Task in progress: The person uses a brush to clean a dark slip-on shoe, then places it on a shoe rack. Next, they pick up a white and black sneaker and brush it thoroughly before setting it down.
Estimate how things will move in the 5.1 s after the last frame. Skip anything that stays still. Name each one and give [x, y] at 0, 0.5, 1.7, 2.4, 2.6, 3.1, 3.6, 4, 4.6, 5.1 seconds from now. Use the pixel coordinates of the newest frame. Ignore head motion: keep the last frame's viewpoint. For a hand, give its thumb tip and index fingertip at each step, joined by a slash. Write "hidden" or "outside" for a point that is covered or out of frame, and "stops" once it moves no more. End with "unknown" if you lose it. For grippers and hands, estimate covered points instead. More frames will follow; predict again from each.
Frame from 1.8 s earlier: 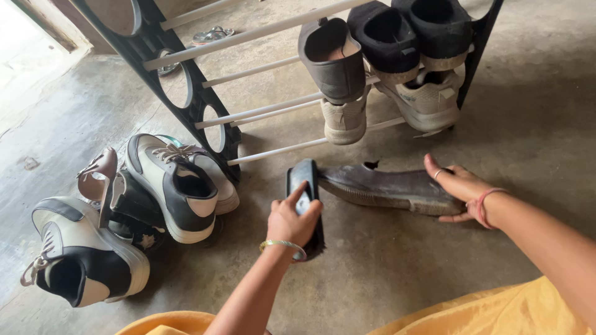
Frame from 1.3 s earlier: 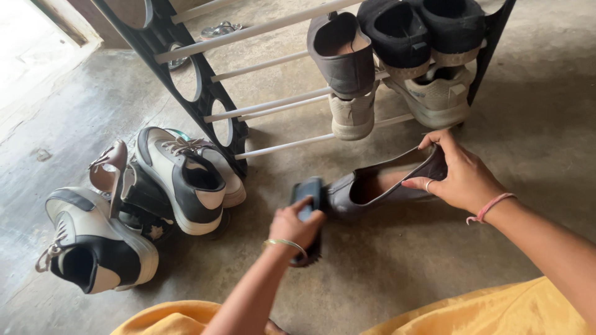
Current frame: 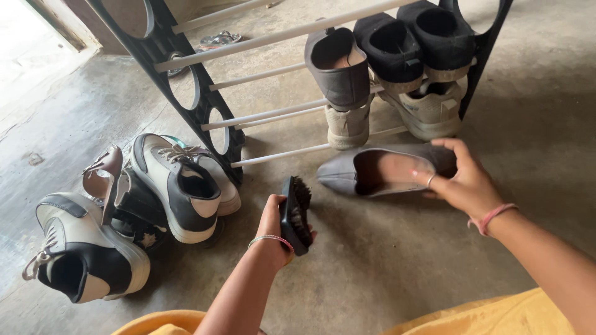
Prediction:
black shoe brush: [296, 214] [313, 217] [302, 202] [313, 194] [389, 191] [363, 185] [316, 184] [299, 190] [300, 198] [345, 181]
dark grey-brown slip-on shoe: [387, 171] [375, 177] [373, 175] [378, 173] [365, 174] [368, 170] [372, 171] [366, 176] [367, 175] [371, 172]
left hand: [283, 197]/[298, 210] [311, 198]/[316, 188] [313, 189]/[303, 172] [325, 199]/[312, 172] [381, 245]/[379, 186] [361, 229]/[358, 177] [328, 197]/[318, 163] [313, 187]/[300, 165] [311, 196]/[298, 173] [356, 216]/[345, 173]
right hand: [416, 174]/[431, 145] [412, 201]/[408, 141] [403, 200]/[423, 116] [405, 196]/[425, 115] [405, 196]/[425, 113] [398, 198]/[422, 109] [393, 196]/[418, 109] [391, 199]/[409, 115] [395, 197]/[403, 125] [402, 197]/[404, 136]

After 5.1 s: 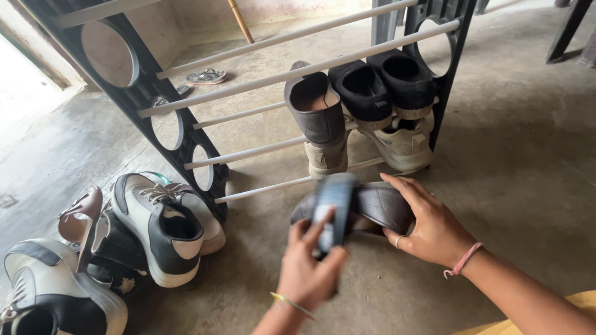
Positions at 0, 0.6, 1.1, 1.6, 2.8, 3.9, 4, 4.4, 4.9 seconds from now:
black shoe brush: [332, 218] [350, 221] [359, 219] [317, 226] [354, 219] [322, 240] [316, 237] [329, 214] [318, 213]
dark grey-brown slip-on shoe: [356, 207] [352, 212] [353, 209] [359, 209] [353, 205] [384, 199] [382, 206] [400, 216] [399, 212]
left hand: [343, 253]/[331, 210] [352, 264]/[343, 213] [355, 268]/[347, 219] [327, 249]/[316, 212] [353, 268]/[346, 213] [322, 239]/[319, 209] [314, 233]/[312, 206] [337, 247]/[324, 192] [337, 255]/[326, 203]
right hand: [386, 231]/[383, 174] [388, 237]/[381, 177] [387, 233]/[383, 175] [389, 232]/[382, 175] [384, 234]/[391, 150] [403, 206]/[398, 178] [404, 209]/[395, 182] [402, 220]/[382, 190] [410, 214]/[392, 186]

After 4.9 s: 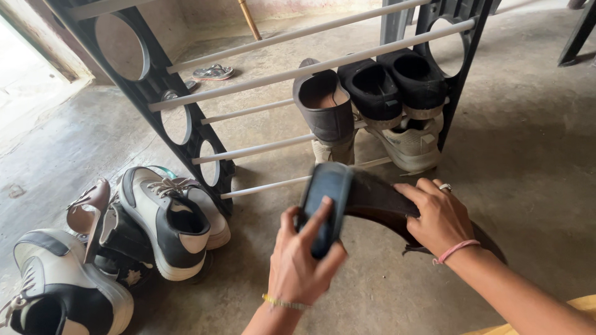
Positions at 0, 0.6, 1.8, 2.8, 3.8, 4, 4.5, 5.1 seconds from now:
black shoe brush: [325, 210] [320, 210] [311, 211] [345, 213] [331, 245] [323, 243] [313, 250] [292, 255]
dark grey-brown slip-on shoe: [405, 212] [402, 212] [399, 207] [406, 214] [408, 218] [395, 202] [383, 210] [368, 216]
left hand: [343, 253]/[333, 201] [329, 247]/[319, 203] [322, 236]/[307, 195] [346, 259]/[338, 206] [336, 243]/[330, 219] [327, 239]/[321, 220] [312, 236]/[309, 230] [315, 254]/[291, 230]
right hand: [416, 214]/[398, 186] [414, 217]/[397, 188] [415, 208]/[402, 178] [410, 211]/[406, 183] [428, 179]/[460, 140] [423, 181]/[455, 151] [417, 188]/[423, 187] [400, 209]/[412, 190]

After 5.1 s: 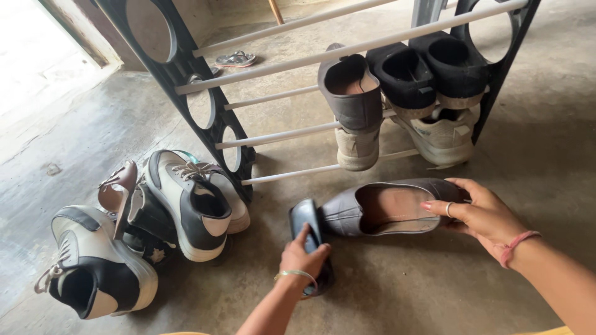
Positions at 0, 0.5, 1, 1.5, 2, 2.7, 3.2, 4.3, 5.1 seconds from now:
black shoe brush: [310, 244] [319, 240] [319, 240] [333, 227] [336, 228] [348, 218] [344, 225] [356, 237] [338, 242]
dark grey-brown slip-on shoe: [391, 207] [394, 205] [393, 208] [389, 207] [412, 215] [418, 205] [412, 209] [412, 214] [416, 242]
left hand: [334, 243]/[310, 219] [335, 238]/[316, 216] [333, 235]/[319, 215] [339, 232]/[326, 213] [352, 242]/[333, 212] [362, 244]/[348, 207] [349, 249]/[340, 213] [366, 252]/[351, 214] [341, 231]/[332, 223]
right hand: [427, 202]/[440, 183] [430, 207]/[443, 180] [421, 210]/[436, 178] [430, 189]/[442, 185] [464, 175]/[470, 211] [466, 177]/[468, 222] [456, 180]/[465, 224] [455, 180]/[468, 225] [415, 211]/[419, 234]

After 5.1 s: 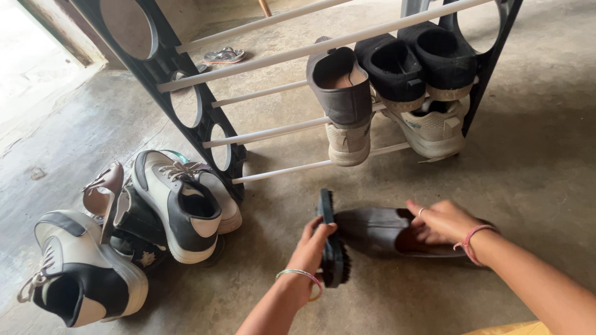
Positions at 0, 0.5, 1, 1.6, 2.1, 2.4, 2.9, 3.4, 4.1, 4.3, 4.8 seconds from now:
black shoe brush: [331, 237] [345, 213] [369, 210] [348, 175] [328, 185] [386, 188] [383, 188] [378, 196] [379, 201] [352, 189] [342, 196]
dark grey-brown slip-on shoe: [410, 234] [432, 218] [432, 204] [426, 193] [422, 187] [433, 181] [431, 173] [427, 168] [437, 173] [436, 175] [435, 168]
left hand: [333, 227]/[325, 218] [362, 247]/[342, 204] [374, 256]/[370, 199] [352, 221]/[342, 173] [319, 185]/[323, 177] [362, 239]/[361, 182] [356, 238]/[363, 184] [356, 241]/[361, 187] [368, 254]/[367, 198] [359, 233]/[348, 182] [353, 226]/[341, 185]
right hand: [408, 204]/[413, 226] [408, 190]/[392, 197] [460, 144]/[384, 176] [440, 149]/[396, 167] [406, 188]/[397, 177] [387, 231]/[372, 223] [395, 225]/[379, 214] [399, 226]/[383, 221] [403, 226]/[385, 215] [407, 222]/[392, 205] [405, 214]/[393, 200]

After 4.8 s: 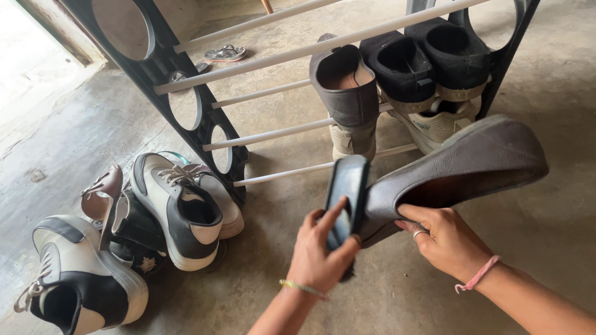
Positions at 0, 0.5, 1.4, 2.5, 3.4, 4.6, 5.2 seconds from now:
black shoe brush: [346, 208] [356, 219] [352, 208] [368, 204] [379, 203] [339, 206] [366, 222]
dark grey-brown slip-on shoe: [447, 177] [468, 188] [449, 217] [424, 221] [418, 215] [422, 224] [419, 211]
left hand: [359, 241]/[345, 196] [372, 254]/[359, 199] [368, 255]/[352, 198] [373, 257]/[364, 201] [381, 260]/[369, 202] [362, 242]/[337, 194] [397, 255]/[346, 193]
right hand: [414, 226]/[401, 211] [415, 220]/[404, 204] [480, 151]/[388, 182] [455, 165]/[382, 200] [453, 161]/[385, 192] [448, 167]/[374, 197] [497, 150]/[403, 173]

